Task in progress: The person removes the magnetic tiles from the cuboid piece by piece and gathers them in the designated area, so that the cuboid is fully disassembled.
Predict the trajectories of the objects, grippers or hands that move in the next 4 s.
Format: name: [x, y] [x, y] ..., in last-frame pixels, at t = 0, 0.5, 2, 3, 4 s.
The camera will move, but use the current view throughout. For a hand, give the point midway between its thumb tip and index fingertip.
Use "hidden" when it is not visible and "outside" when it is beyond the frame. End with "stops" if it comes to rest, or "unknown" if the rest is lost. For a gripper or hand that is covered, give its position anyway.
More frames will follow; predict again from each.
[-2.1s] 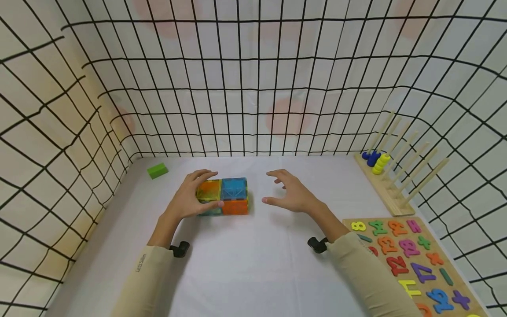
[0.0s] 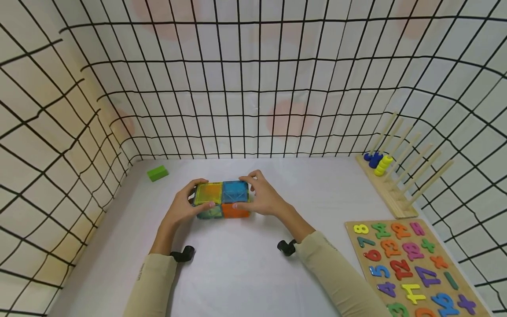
light blue patterned square magnetic tile: [235, 192] [236, 192] [255, 176] stops
right hand: [239, 191] [238, 192] [258, 177] [260, 176] [262, 173]

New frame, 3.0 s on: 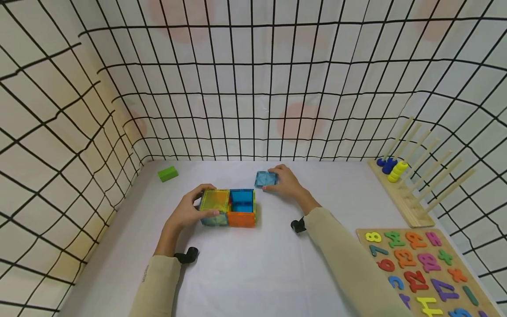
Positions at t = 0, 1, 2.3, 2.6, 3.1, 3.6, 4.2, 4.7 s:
yellow square magnetic tile: hidden hidden hidden hidden [256, 207] [257, 206] [259, 206] [270, 198]
right hand: [269, 179] [272, 176] [265, 202] [262, 204] [257, 205] [259, 207] [261, 206] [271, 194]

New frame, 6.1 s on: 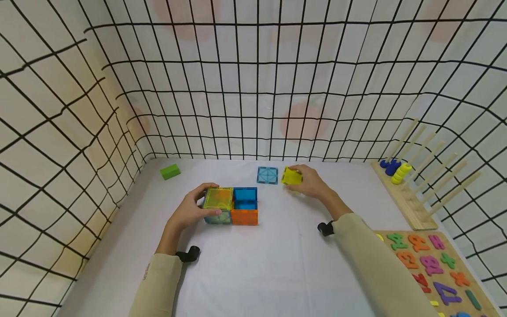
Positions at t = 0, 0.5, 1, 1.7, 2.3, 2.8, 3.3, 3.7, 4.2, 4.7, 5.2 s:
orange square magnetic tile: [245, 217] [245, 217] [245, 217] [245, 217] [245, 217] [245, 217] [245, 217] [247, 215] [249, 215] [248, 215] [259, 205]
right hand: [291, 177] [291, 178] [292, 177] [286, 180] [267, 194] [260, 203] [255, 207] [250, 210] [247, 211] [250, 210] [267, 199]

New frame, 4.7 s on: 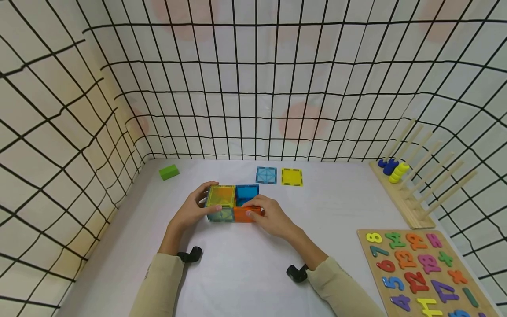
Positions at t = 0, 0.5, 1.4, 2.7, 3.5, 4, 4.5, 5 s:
orange square magnetic tile: [247, 214] [258, 205] [304, 174] [319, 178] stops
blue square magnetic tile: [247, 191] [247, 191] [247, 191] [247, 191] [247, 191] [247, 191] [247, 196] [249, 203]
blue square magnetic tile: [242, 203] [242, 203] [242, 203] [242, 203] [242, 203] [242, 203] [247, 215] [248, 221]
left hand: [224, 194] [224, 195] [224, 195] [224, 195] [223, 196] [223, 198] [223, 200] [224, 205]
right hand: [249, 210] [266, 199] [314, 169] [330, 176] [332, 174] [312, 168] [285, 183] [267, 195]

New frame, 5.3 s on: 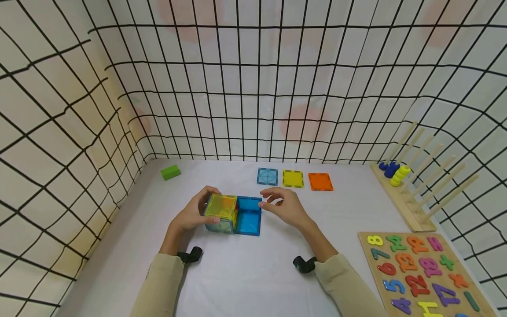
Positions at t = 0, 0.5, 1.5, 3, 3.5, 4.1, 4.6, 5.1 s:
blue square magnetic tile: [250, 203] [249, 203] [250, 203] [270, 196] [266, 200] stops
blue square magnetic tile: [249, 223] [249, 223] [249, 223] [241, 222] [239, 225] [237, 222] [236, 222] [237, 216]
yellow-topped magnetic tile cube: [222, 213] [222, 213] [221, 213] [213, 213] [213, 214] [210, 213] [209, 212] [210, 207]
left hand: [225, 206] [225, 205] [225, 206] [217, 205] [216, 206] [214, 206] [216, 204] [215, 199]
right hand: [264, 198] [257, 199] [249, 199] [278, 187] [276, 193] [277, 193] [272, 197] [253, 210]

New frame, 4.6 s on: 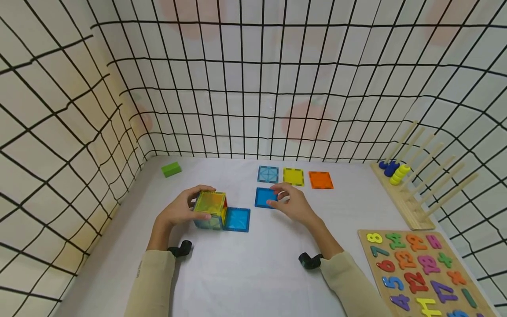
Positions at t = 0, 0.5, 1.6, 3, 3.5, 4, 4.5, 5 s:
blue square magnetic tile: [237, 219] [238, 214] [238, 212] [247, 209] [272, 201] [291, 199] [297, 200] [296, 200]
right hand: [272, 195] [254, 208] [240, 210] [246, 209] [270, 200] [289, 199] [296, 200] [296, 201]

